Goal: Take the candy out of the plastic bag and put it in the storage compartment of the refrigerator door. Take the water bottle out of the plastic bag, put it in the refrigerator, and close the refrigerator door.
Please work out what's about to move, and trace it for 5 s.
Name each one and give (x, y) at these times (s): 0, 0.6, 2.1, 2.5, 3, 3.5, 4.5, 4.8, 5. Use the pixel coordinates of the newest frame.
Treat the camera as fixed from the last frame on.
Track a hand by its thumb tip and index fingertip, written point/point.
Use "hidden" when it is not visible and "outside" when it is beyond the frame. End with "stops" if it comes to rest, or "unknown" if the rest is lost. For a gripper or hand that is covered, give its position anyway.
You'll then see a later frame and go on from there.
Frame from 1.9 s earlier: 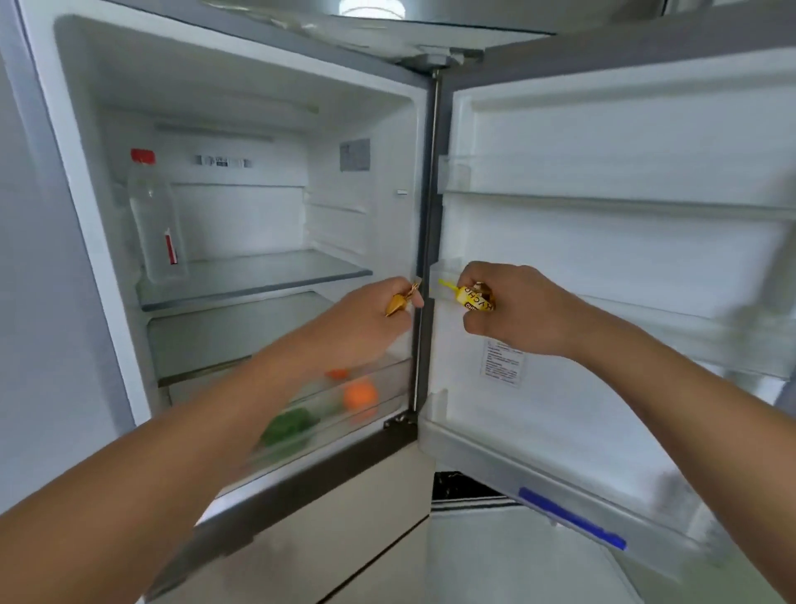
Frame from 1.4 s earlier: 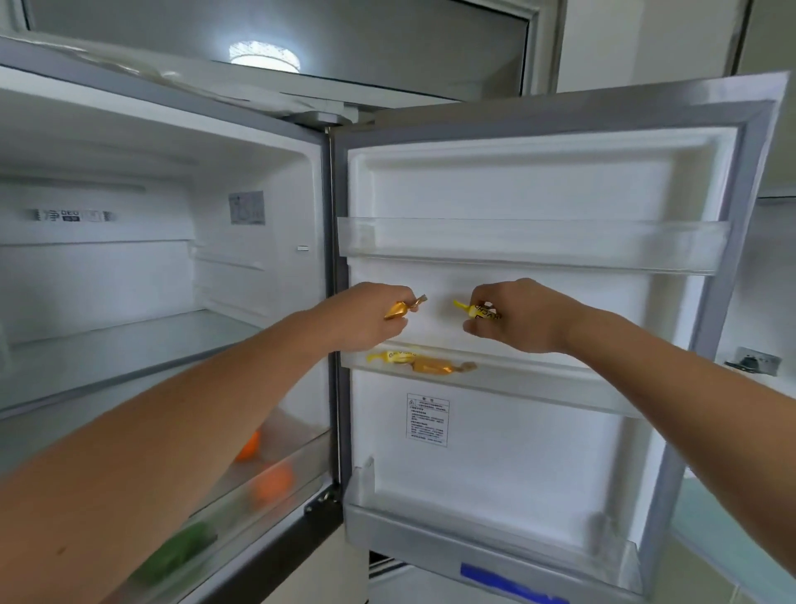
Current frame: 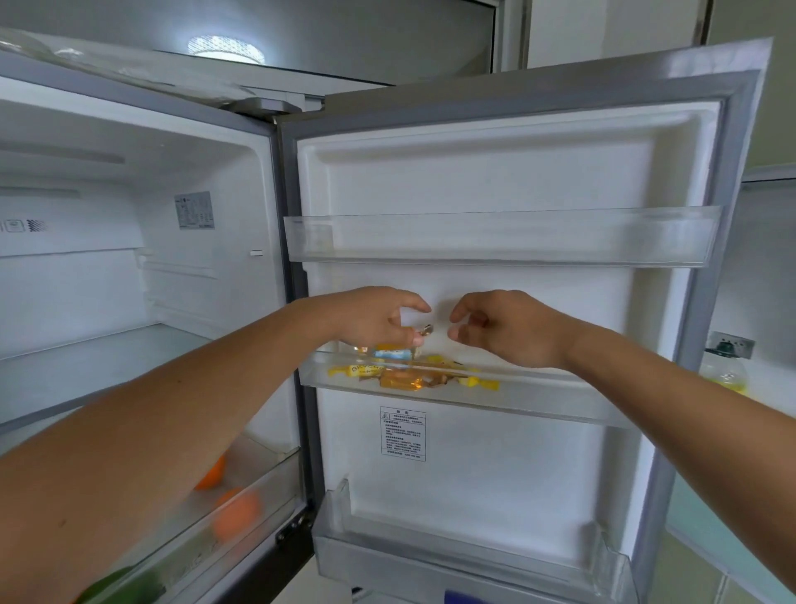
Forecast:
left hand: (425, 340)/(430, 310) (456, 346)/(450, 332) unknown
right hand: (449, 329)/(453, 324) (534, 368)/(539, 347) unknown

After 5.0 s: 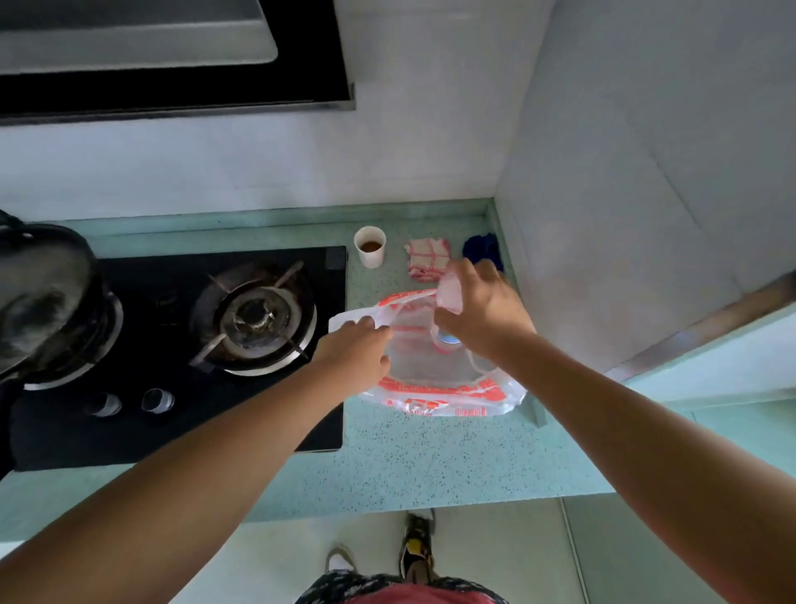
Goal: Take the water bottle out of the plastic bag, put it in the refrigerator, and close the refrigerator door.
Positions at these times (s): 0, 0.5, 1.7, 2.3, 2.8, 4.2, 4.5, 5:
water bottle with red and picture label: (449, 316) (410, 363) hidden hidden hidden hidden hidden hidden
white and red plastic bag: (429, 355) (428, 378) hidden hidden hidden hidden hidden hidden
left hand: (384, 351)/(383, 336) (343, 359)/(343, 330) outside unknown
right hand: (435, 310)/(451, 264) (402, 326)/(425, 252) unknown

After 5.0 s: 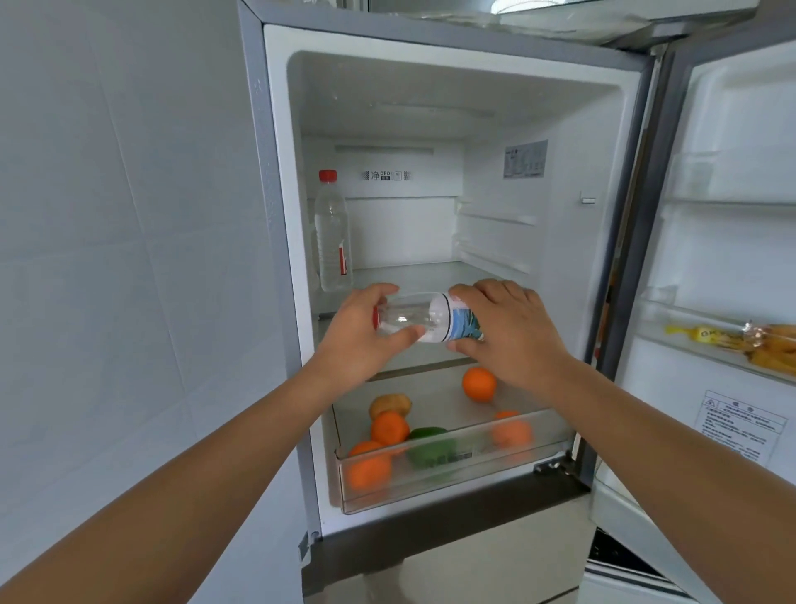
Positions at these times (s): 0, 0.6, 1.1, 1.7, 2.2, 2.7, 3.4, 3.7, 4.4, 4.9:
water bottle with red and picture label: (448, 318) (440, 237) (387, 232) (374, 234) stops
clear produce drawer: (454, 455) (454, 455) (454, 455) (454, 455) (454, 455) (459, 447) (443, 423) (426, 401) (414, 390) (414, 390)
left hand: (420, 327)/(398, 286) (401, 302)/(378, 272) (384, 307)/(359, 286) (387, 329)/(362, 310) (417, 400)/(392, 375) (445, 506)/(420, 463) (430, 468)/(421, 424) (409, 442)/(400, 400) (455, 451)/(443, 420) outside/(788, 564)
right hand: (452, 345)/(454, 292) (429, 244)/(446, 232) (379, 236)/(394, 229) (376, 256)/(385, 247) (446, 348)/(445, 329) (514, 466)/(503, 427) (481, 426)/(482, 401) (466, 410)/(464, 381) (502, 426)/(498, 402) outside

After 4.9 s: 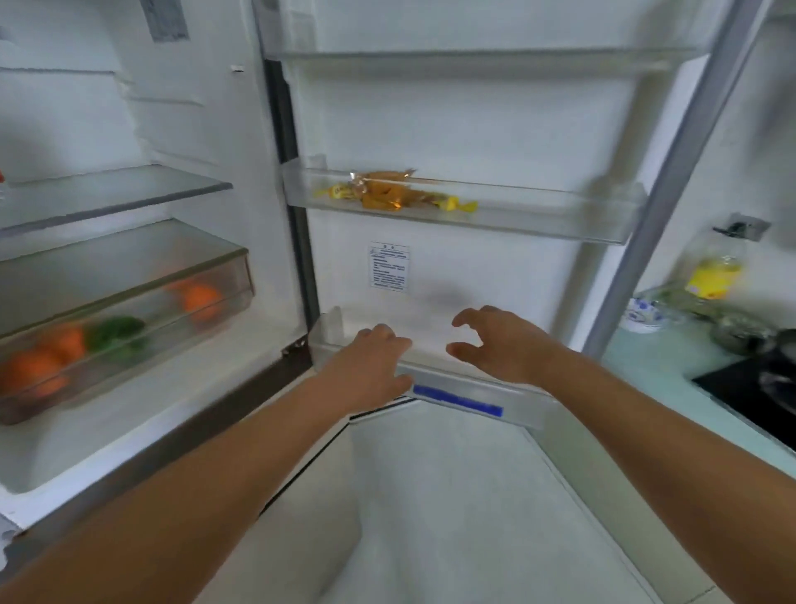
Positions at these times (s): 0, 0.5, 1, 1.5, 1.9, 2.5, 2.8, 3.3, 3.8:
refrigerator door: (473, 199) (477, 191) (511, 187) (521, 184) (493, 205) (103, 243) outside outside outside
left hand: (412, 374)/(411, 341) (576, 405)/(560, 382) (587, 407)/(564, 373) (552, 489)/(540, 429) (524, 536)/(507, 426) outside outside outside outside
right hand: (447, 344)/(452, 323) (638, 307)/(662, 335) (695, 193)/(735, 130) (741, 142)/outside outside unknown

